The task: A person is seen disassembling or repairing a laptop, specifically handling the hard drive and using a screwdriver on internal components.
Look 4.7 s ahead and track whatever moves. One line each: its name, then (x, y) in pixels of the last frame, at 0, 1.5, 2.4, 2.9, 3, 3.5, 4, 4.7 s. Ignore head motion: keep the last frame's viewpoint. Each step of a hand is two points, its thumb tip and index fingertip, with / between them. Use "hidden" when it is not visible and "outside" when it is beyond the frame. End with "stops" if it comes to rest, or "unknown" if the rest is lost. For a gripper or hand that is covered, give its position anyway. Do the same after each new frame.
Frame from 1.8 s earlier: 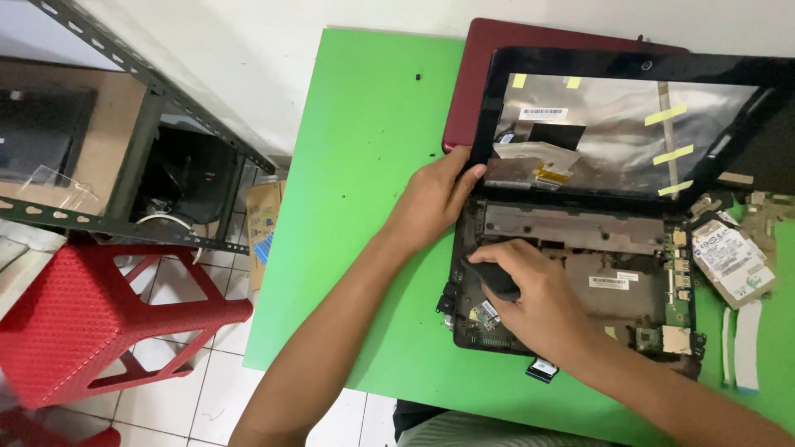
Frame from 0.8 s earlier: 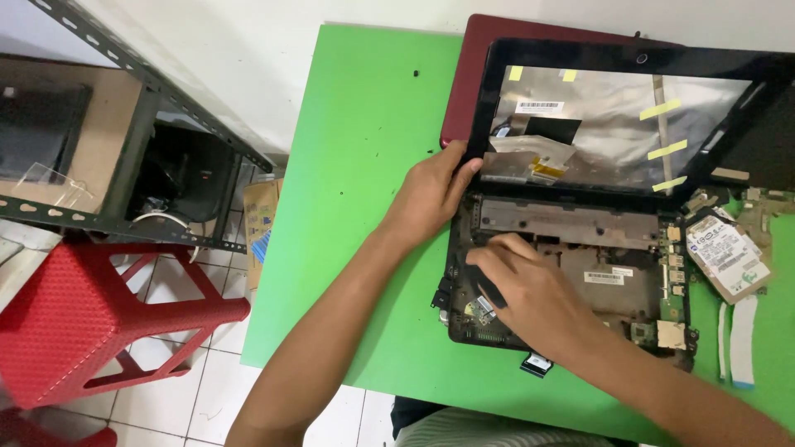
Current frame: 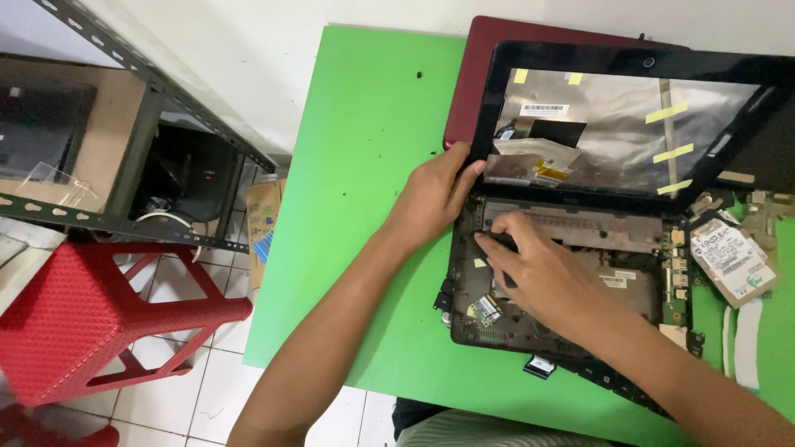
black cleaning sponge: (502, 251) (499, 226) (476, 231) (484, 219) (480, 219) (484, 237) (470, 233) (467, 258)
right hand: (496, 264)/(487, 247) (495, 245)/(482, 236) (492, 248)/(486, 245) (485, 242)/(474, 227) (487, 239)/(467, 219) (481, 232)/(464, 207) (478, 245)/(464, 199) (477, 266)/(461, 227)

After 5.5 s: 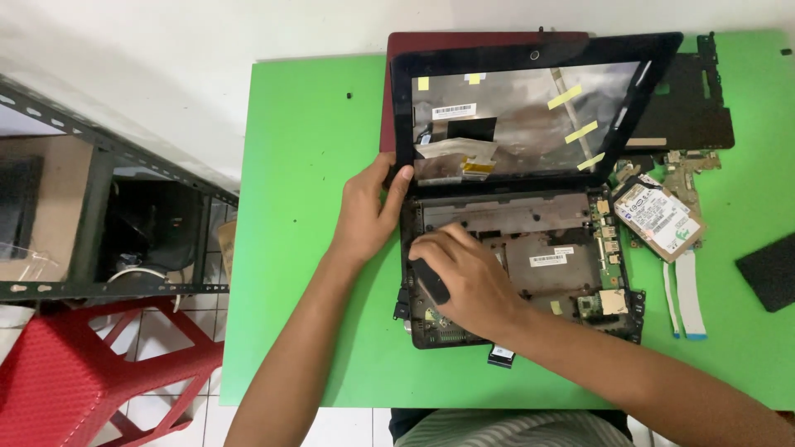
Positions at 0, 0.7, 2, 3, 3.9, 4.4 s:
black cleaning sponge: (430, 281) (478, 204) (433, 286) (431, 283) (429, 281) (435, 284)
left hand: (412, 170)/(408, 169) (409, 178)/(395, 192) (418, 188)/(414, 182) (414, 188)/(408, 191) (414, 189)/(396, 197) (413, 194)/(397, 196)
right hand: (421, 271)/(407, 257) (484, 191)/(491, 179) (421, 265)/(405, 268) (422, 272)/(405, 255) (421, 265)/(401, 251) (421, 276)/(405, 256)

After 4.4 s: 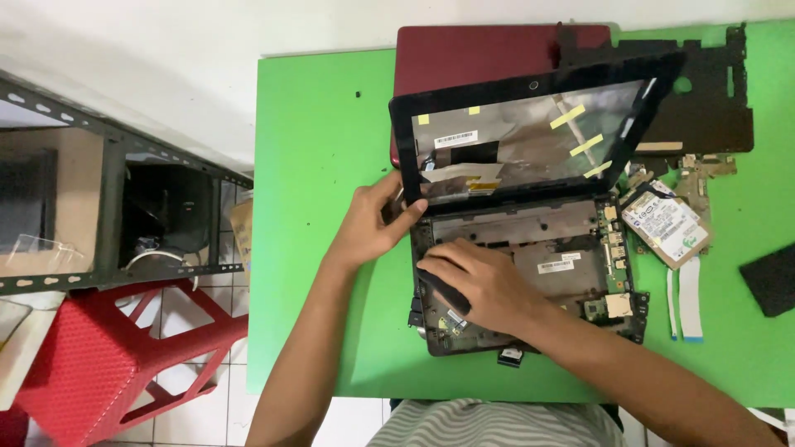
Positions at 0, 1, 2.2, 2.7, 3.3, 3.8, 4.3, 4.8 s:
black cleaning sponge: (445, 291) (443, 286) (454, 264) (454, 263) (453, 263) (452, 267) (446, 284) (454, 273)
thin cable with white connector: hidden hidden (432, 240) (425, 221) (415, 208) (420, 250) (417, 259) (417, 259)
left hand: (424, 203)/(408, 205) (423, 247)/(425, 206) (417, 256)/(423, 231) (423, 231)/(421, 231) (412, 224)/(408, 221) (412, 256)/(419, 257) (394, 234)/(396, 239) (406, 230)/(405, 224)
right hand: (431, 282)/(415, 264) (431, 279)/(416, 263) (442, 259)/(441, 255) (444, 255)/(437, 252) (442, 257)/(432, 251) (437, 259)/(429, 253) (437, 280)/(430, 263) (436, 267)/(435, 257)

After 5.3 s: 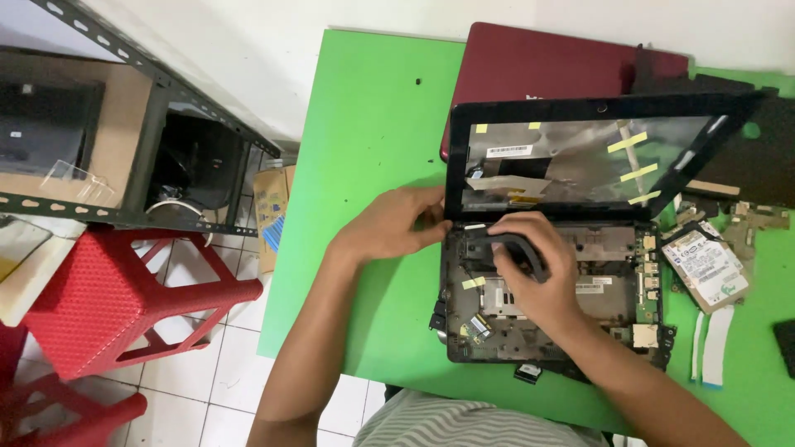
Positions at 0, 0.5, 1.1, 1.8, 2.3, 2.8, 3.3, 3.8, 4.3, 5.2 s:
black cleaning sponge: (512, 252) (505, 244) (545, 254) (573, 298) (573, 285) (579, 284) (578, 292) (530, 281) (537, 283) (493, 275)
thin cable with white connector: (475, 227) (482, 215) (501, 219) stops
left hand: (452, 230)/(447, 223) (469, 247)/(451, 225) (477, 245)/(445, 229) (472, 238)/(451, 228) stops
right hand: (503, 239)/(490, 230) (504, 239)/(495, 223) (560, 258)/(518, 215) (571, 309)/(564, 288) (568, 293)/(565, 270) (569, 286)/(563, 279) (573, 297)/(565, 292) (524, 286)/(518, 281) (525, 290)/(523, 281) (484, 284)/(482, 277)

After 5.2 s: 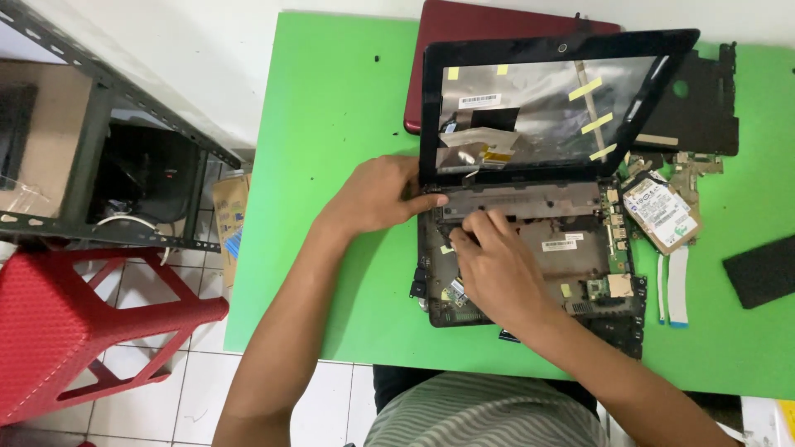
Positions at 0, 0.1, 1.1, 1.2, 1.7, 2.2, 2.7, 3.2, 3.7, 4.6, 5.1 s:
black cleaning sponge: (467, 236) (476, 237) (539, 248) (537, 238) (533, 248) (508, 243) (507, 245) (506, 246) (527, 248) (576, 248) (568, 289)
right hand: (459, 245)/(457, 240) (469, 249)/(467, 244) (537, 237)/(535, 227) (528, 231)/(529, 224) (531, 268)/(531, 230) (526, 253)/(513, 227) (521, 264)/(509, 230) (523, 257)/(504, 227) (540, 255)/(521, 227) (574, 258)/(572, 225) (601, 320)/(560, 274)

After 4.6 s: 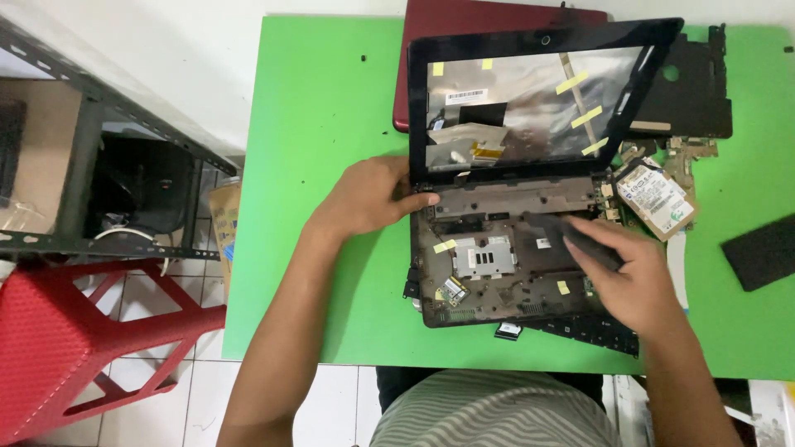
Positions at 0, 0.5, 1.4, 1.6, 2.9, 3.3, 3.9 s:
black cleaning sponge: (571, 241) (566, 283) (537, 253) (529, 274) (552, 279) (516, 287) (477, 285)
open black disassembled laptop: (512, 175) (513, 174) (524, 159) stops
left hand: (436, 198)/(410, 190) (437, 198)/(410, 194) (447, 180)/(420, 128) (459, 194)/(420, 126) stops
right hand: (570, 251)/(567, 218) (601, 313)/(557, 269) (538, 269)/(529, 240) (528, 291)/(519, 261) (546, 295)/(538, 256) (530, 308)/(493, 284) (506, 296)/(462, 283)

